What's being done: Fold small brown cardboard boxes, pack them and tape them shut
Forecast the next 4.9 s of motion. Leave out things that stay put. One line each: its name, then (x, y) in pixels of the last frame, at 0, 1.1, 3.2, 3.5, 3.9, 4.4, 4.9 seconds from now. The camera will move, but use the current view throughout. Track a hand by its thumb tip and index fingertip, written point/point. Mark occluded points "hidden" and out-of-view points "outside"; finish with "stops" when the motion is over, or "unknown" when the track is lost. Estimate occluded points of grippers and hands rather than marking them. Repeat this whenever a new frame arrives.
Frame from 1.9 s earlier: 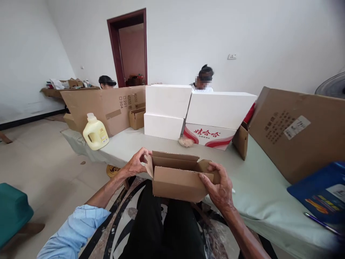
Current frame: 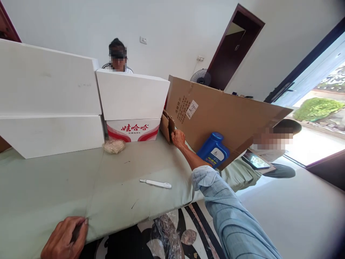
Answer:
small brown cardboard box: outside outside outside outside (56, 250) (73, 227) (64, 255)
white utility knife: (156, 183) (156, 183) (156, 183) (156, 183) (156, 183) (156, 183) (155, 176)
left hand: (84, 224)/(85, 222) (73, 213)/(80, 208) outside outside outside outside/(21, 248) outside

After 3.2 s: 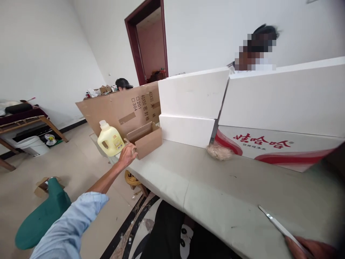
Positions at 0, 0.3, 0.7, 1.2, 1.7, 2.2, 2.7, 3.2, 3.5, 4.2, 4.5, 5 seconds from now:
small brown cardboard box: (146, 140) (157, 168) (183, 207) (186, 201) (193, 215) (187, 207) (185, 211) (181, 209) (181, 209) (177, 209) (179, 211) (189, 216)
white utility knife: (281, 229) (281, 229) (281, 229) (281, 229) (289, 224) (299, 218) (310, 211) (191, 216) (186, 213) (182, 208) (192, 210) (291, 218)
left hand: (136, 152)/(138, 150) (140, 178)/(143, 175) (147, 201)/(151, 196) (158, 220)/(159, 187) (160, 198)/(157, 198) (167, 221)/(161, 179) (165, 219)/(157, 189) (164, 220)/(160, 191) (164, 220)/(163, 190) (164, 219)/(163, 189) (163, 219)/(162, 190) (166, 222)/(165, 186)

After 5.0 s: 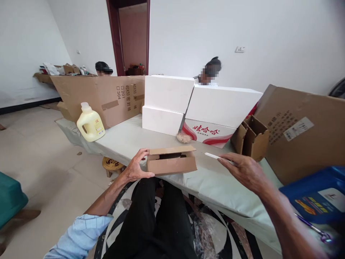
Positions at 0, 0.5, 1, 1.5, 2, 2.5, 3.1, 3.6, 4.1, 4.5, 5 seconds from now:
small brown cardboard box: (171, 160) (172, 163) (165, 165) (164, 162) (165, 162) (162, 166) (164, 165) (168, 164) (171, 160) stops
white utility knife: (215, 157) (208, 174) (223, 188) stops
left hand: (154, 174)/(153, 154) (152, 178)/(157, 157) (146, 179)/(151, 152) (150, 168)/(151, 148) (152, 164)/(152, 151) (150, 163)/(155, 155) (140, 167)/(151, 159) (144, 166)/(150, 155) (150, 159)/(142, 144) (149, 150)/(139, 141) (151, 138)/(148, 136)
right hand: (215, 160)/(214, 161) (207, 170)/(205, 166) (191, 168)/(187, 162) (184, 164)/(187, 164) (181, 161)/(182, 162) (179, 174)/(174, 174) (179, 174)/(186, 173) (181, 171)/(187, 166) (191, 159)/(201, 155) (185, 168)/(190, 165) (189, 163)/(186, 164)

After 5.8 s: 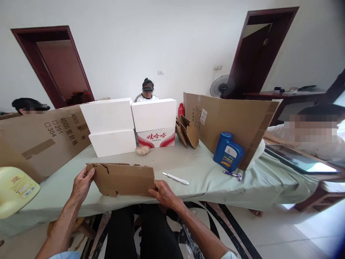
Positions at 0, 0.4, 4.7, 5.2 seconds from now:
small brown cardboard box: (123, 180) (132, 176) (189, 125) (189, 125)
small brown cardboard box: hidden hidden (70, 168) (120, 182)
left hand: (94, 168)/(94, 168) (101, 166)/(102, 166) (60, 180)/(57, 186) (98, 207)/(99, 212)
right hand: (151, 191)/(156, 192) (162, 191)/(170, 196) (176, 175)/(178, 176) (148, 186)/(150, 168)

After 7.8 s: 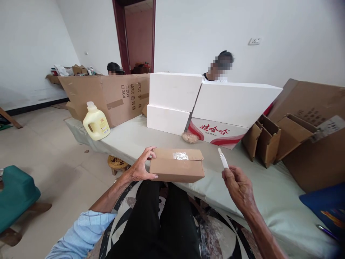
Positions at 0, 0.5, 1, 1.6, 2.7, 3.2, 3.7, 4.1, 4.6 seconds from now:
white utility knife: (224, 160) (192, 168) (188, 165) (178, 162) (183, 162) (193, 160) (222, 184) (248, 203) (248, 203)
left hand: (156, 176)/(154, 161) (156, 180)/(151, 165) (155, 181)/(153, 166) (156, 181)/(154, 166) (155, 180)/(154, 167) (156, 178)/(156, 165) (154, 177)/(158, 161) (158, 174)/(161, 154) (160, 167)/(161, 165)
right hand: (224, 169)/(221, 171) (196, 170)/(189, 169) (195, 165)/(191, 163) (189, 159)/(191, 163) (195, 156)/(191, 163) (204, 159)/(202, 164) (222, 184)/(220, 181) (200, 168)/(198, 160) (192, 165)/(187, 164)

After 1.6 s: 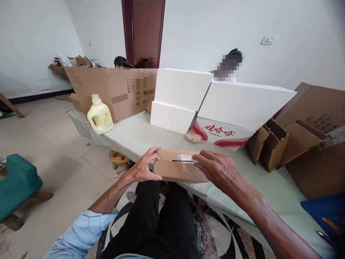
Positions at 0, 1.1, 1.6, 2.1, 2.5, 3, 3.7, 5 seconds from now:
white utility knife: (186, 161) (195, 162) (206, 161) (226, 185) (264, 209) stops
left hand: (160, 179)/(159, 163) (159, 178)/(158, 165) (160, 176)/(160, 163) (158, 174)/(163, 159) (163, 172)/(166, 152) (165, 165)/(166, 163) (171, 169)/(168, 169) (175, 162)/(178, 167)
right hand: (196, 159)/(197, 163) (202, 156)/(198, 163) (211, 159)/(208, 164) (225, 185)/(222, 182) (206, 168)/(205, 160) (199, 165)/(193, 164) (197, 167)/(191, 172) (186, 160)/(183, 166)

